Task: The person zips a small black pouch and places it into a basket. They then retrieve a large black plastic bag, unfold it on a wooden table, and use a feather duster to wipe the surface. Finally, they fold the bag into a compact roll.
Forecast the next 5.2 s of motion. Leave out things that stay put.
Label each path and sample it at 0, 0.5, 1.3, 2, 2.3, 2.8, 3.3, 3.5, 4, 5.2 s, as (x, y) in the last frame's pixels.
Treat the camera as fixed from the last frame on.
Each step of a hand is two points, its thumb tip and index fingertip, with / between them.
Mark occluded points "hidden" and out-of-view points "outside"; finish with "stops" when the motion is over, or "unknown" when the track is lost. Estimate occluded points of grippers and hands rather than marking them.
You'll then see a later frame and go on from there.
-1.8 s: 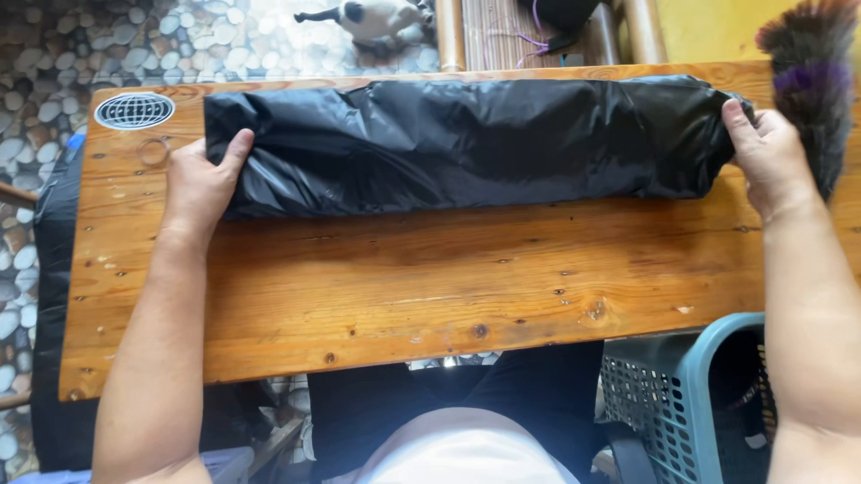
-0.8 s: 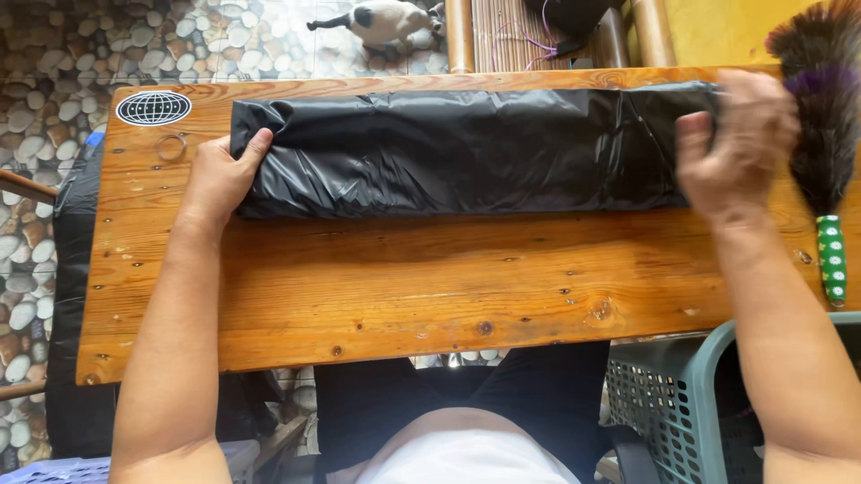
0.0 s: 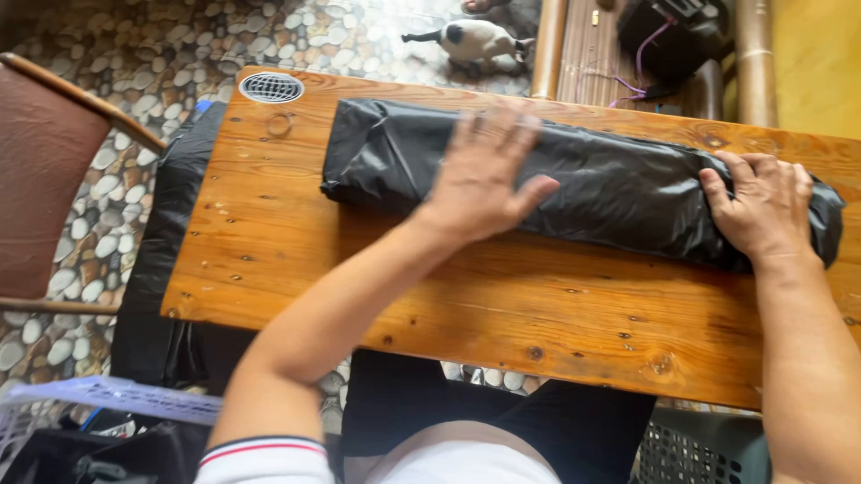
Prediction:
folded black plastic bag: (572, 186) (577, 182) (590, 189) (555, 194) (555, 194) (551, 202) (541, 198) (530, 193) (550, 193) (562, 190)
left hand: (536, 175)/(508, 137) (434, 131)/(406, 92) (573, 145)/(550, 111) (535, 135)/(521, 137) (536, 135)/(520, 140) (647, 155)/(615, 143) (639, 155)/(610, 150) (636, 153)/(610, 150) (635, 154)/(617, 146) (434, 155)/(423, 115)
right hand: (706, 177)/(718, 157) (718, 177)/(725, 155) (623, 162)/(640, 128) (710, 151)/(721, 163) (736, 151)/(747, 170) (729, 153)/(742, 168) (774, 162)/(773, 173) (763, 159)/(769, 173) (678, 182)/(691, 143) (720, 193)/(743, 159)

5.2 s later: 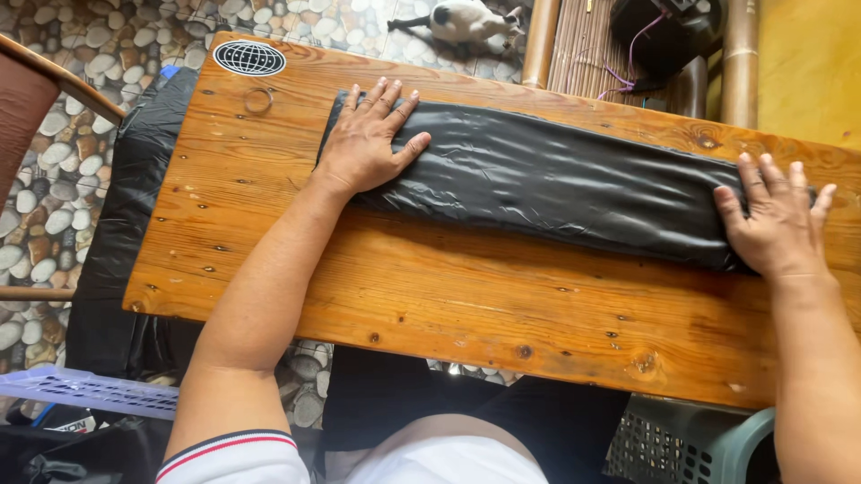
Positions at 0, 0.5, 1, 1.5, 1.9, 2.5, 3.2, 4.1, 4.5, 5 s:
folded black plastic bag: (558, 181) (557, 183) (565, 187) (562, 185) (577, 180) (580, 183) (586, 187) (616, 132) (586, 188) (589, 188)
feather duster with green handle: hidden hidden hidden outside (418, 234) outside outside stops
left hand: (428, 139)/(417, 95) (402, 129)/(390, 87) (392, 125)/(387, 92) (373, 109)/(377, 83) (373, 100)/(379, 75) (387, 115)/(387, 87) (423, 129)/(413, 100) (390, 100)/(390, 72) (390, 205)/(397, 189) (560, 186)/(554, 140)
right hand: (712, 191)/(735, 157) (739, 197)/(755, 165) unknown

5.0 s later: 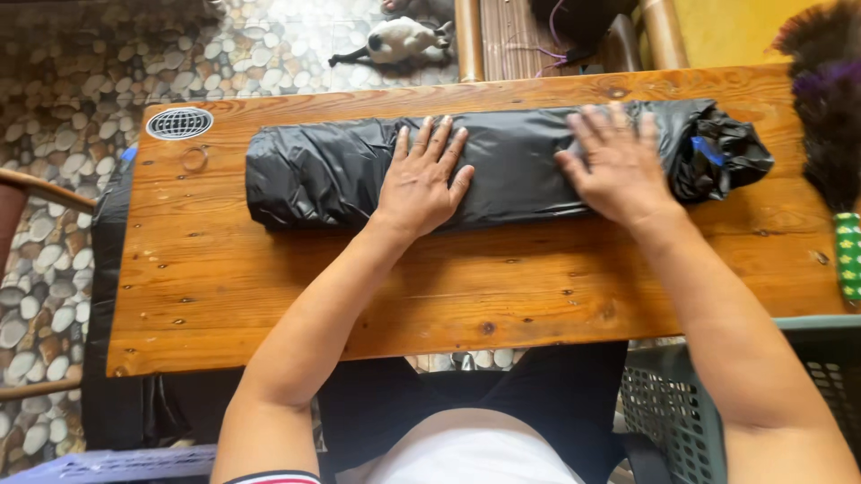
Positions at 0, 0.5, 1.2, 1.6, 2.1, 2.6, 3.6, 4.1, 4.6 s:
folded black plastic bag: (504, 165) (530, 166) (494, 168) (472, 175) (476, 176) (502, 168) (488, 177) (492, 175) (512, 167)
feather duster with green handle: (834, 155) (834, 155) (834, 155) (834, 155) (834, 155) (831, 132) (381, 264) (816, 150) (859, 128)
left hand: (472, 170)/(458, 130) (352, 173)/(324, 132) (467, 140)/(449, 104) (696, 182)/(688, 133) (690, 199)/(706, 136) (427, 195)/(402, 147) (293, 195)/(271, 161) (294, 201)/(279, 167) (320, 153)/(291, 109)
right hand: (562, 156)/(574, 119) (628, 143)/(645, 115) (769, 131)/(782, 151) (729, 149)/(732, 152) (791, 155)/(809, 149) (793, 227)/(822, 192) (428, 354)/(427, 298) (802, 230)/(824, 196) (788, 130)/(823, 101)

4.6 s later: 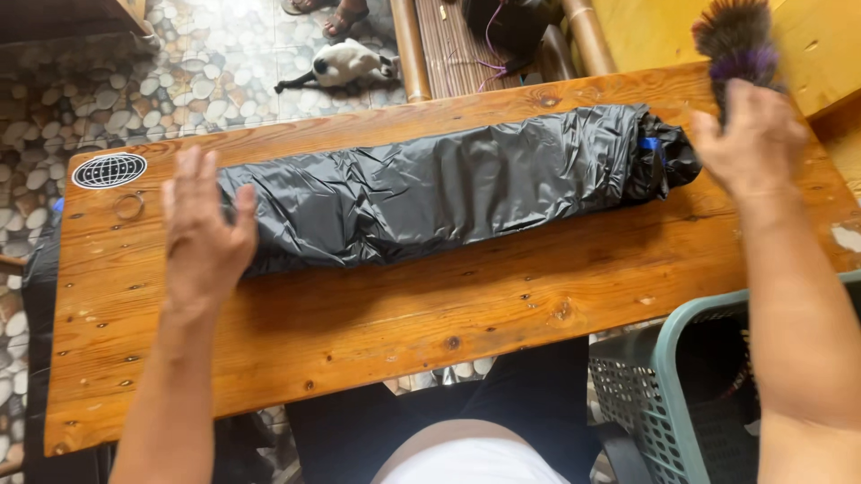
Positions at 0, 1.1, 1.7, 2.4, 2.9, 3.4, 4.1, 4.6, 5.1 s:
folded black plastic bag: (451, 186) (451, 186) (457, 182) (467, 185) (430, 194) (431, 196) (434, 191) (434, 192) (447, 186)
left hand: (255, 193)/(221, 151) (277, 196)/(245, 165) (344, 192)/(321, 142) (302, 202)/(272, 163) (596, 211)/(578, 169) (595, 178)/(586, 172) (598, 181)/(585, 177) (604, 198)/(582, 183) (456, 192)/(418, 150)
right hand: (693, 127)/(718, 99) (435, 168)/(439, 129) (358, 206)/(354, 164) (659, 107)/(657, 106) (627, 152)/(641, 151) (646, 152)/(644, 151) (655, 145)/(655, 146) (636, 127)/(656, 124) (599, 156)/(601, 121)

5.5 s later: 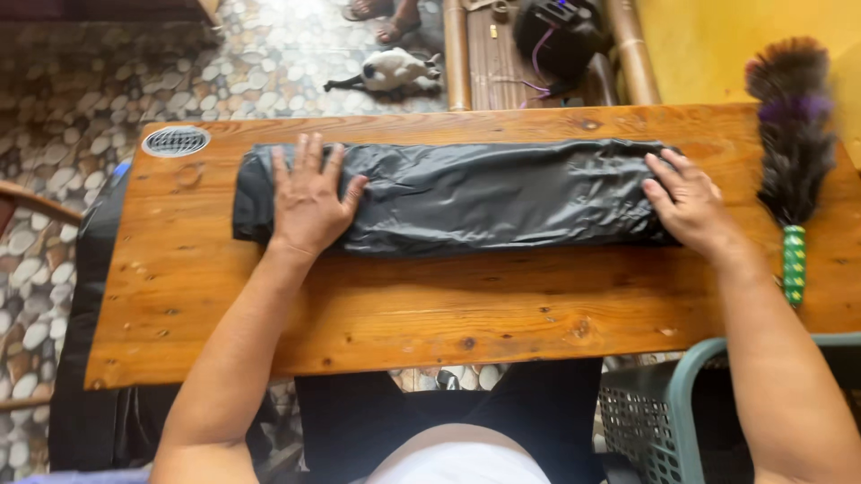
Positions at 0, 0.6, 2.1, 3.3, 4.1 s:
folded black plastic bag: (464, 196) (484, 213) (469, 193) (459, 211) (489, 207)
left hand: (362, 181)/(334, 145) (283, 187)/(275, 193) (379, 206)/(359, 156) (502, 160)/(476, 157) (291, 174)/(285, 165)
right hand: (648, 185)/(649, 158) (665, 178)/(671, 181) (586, 165)/(600, 132) (639, 145)/(647, 160) (783, 230)/(823, 234)

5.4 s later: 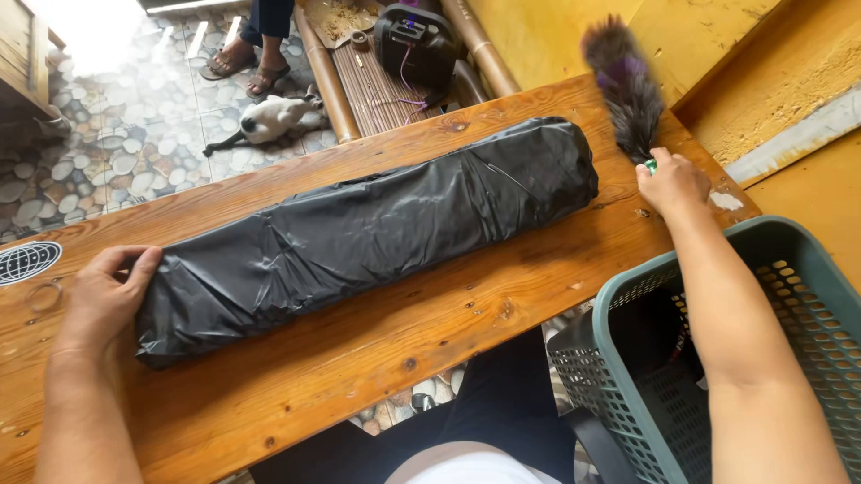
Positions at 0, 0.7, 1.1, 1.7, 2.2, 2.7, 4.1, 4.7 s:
folded black plastic bag: (383, 229) (383, 235) (367, 238) (391, 231) (377, 235) (379, 236) (396, 226) (398, 228)
feather duster with green handle: (635, 118) (554, 131) stops
left hand: (156, 254)/(154, 258) (238, 245)/(226, 228) (278, 211)/(264, 205) (410, 180)/(388, 167) (256, 234)/(234, 229) (177, 250)/(176, 259) (251, 252)/(225, 228) (245, 260)/(216, 231)
right hand: (638, 166)/(654, 154) (518, 156)/(515, 143) (515, 154)/(514, 144) (513, 147)/(509, 134) (502, 164)/(495, 148) (520, 152)/(505, 144) (270, 238)/(270, 226) (451, 163)/(455, 139)

